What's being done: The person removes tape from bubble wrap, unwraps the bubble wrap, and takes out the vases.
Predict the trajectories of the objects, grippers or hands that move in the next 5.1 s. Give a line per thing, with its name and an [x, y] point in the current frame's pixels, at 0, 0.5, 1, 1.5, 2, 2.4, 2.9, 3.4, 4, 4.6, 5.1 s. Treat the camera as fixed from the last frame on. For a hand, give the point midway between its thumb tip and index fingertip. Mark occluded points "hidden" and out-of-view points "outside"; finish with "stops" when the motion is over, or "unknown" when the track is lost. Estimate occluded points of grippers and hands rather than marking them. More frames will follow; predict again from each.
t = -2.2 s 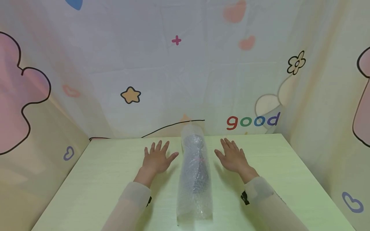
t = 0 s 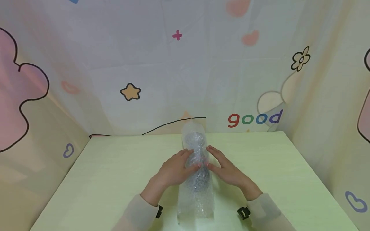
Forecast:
right hand: [207, 153] [204, 154] [201, 155] stops

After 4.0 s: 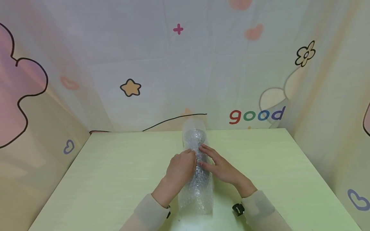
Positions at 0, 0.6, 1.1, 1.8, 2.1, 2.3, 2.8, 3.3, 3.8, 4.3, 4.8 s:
left hand: [195, 157] [195, 152] [194, 151] [192, 149] [192, 149] [192, 149] [192, 149] [189, 147] [187, 147] [182, 147] [178, 147]

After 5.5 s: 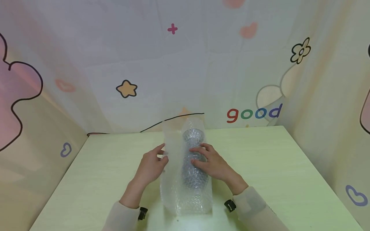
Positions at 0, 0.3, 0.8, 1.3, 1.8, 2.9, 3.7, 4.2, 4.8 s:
clear bubble wrap sheet: [186, 166] [185, 166] [184, 167] [182, 168] [181, 168] stops
left hand: [169, 148] [167, 148] [167, 147] [166, 149] [166, 152] [162, 157] [161, 160] [160, 162] [161, 164]

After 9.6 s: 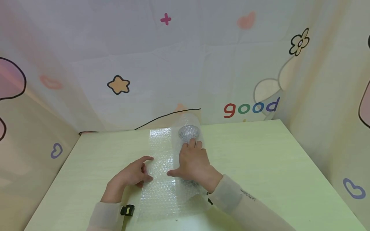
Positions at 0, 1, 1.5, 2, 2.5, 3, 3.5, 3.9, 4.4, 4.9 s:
right hand: [181, 161] [184, 163] [184, 162] [184, 160] [184, 158] [184, 157] [185, 155] [186, 154] [188, 153] [191, 151]

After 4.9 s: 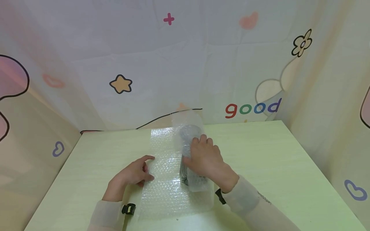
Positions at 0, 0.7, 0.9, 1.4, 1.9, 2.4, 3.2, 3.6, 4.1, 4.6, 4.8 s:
clear bubble wrap sheet: [177, 167] [178, 167] [179, 167] [179, 167] [180, 167] [181, 167] [183, 168] stops
right hand: [193, 151] [198, 150] [199, 150] [204, 147] [206, 146] [209, 145] [212, 144] [213, 143] [216, 143] stops

